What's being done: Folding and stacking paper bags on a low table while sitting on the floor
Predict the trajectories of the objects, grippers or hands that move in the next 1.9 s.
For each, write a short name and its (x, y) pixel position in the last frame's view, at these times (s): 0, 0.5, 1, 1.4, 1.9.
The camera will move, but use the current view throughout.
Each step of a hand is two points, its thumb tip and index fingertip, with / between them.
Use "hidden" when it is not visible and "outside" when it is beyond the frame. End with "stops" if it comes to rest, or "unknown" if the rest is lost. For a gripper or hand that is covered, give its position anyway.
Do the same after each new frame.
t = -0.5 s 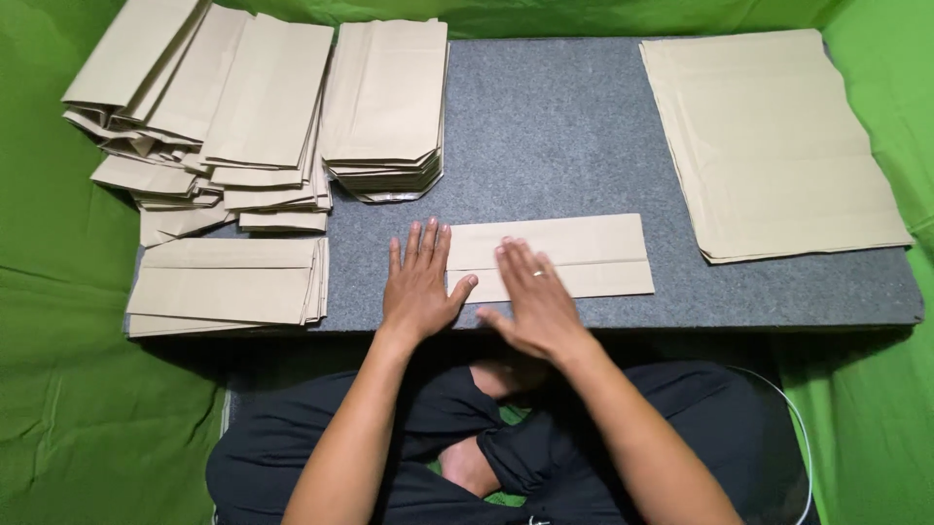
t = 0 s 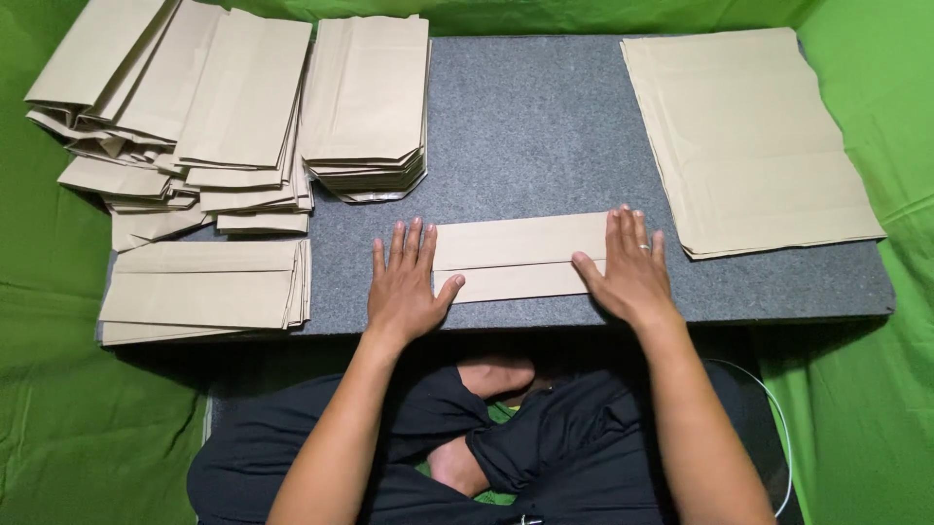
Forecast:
folded brown paper bag: (531, 258) (531, 256) (535, 256) (531, 258) (528, 278)
left hand: (464, 278)/(431, 230) (463, 277)/(431, 229) (422, 266)/(418, 231) (441, 276)/(426, 240) (436, 281)/(429, 240)
right hand: (573, 252)/(613, 216) (486, 273)/(512, 225) (589, 240)/(627, 204) (589, 257)/(616, 217) (622, 250)/(618, 244)

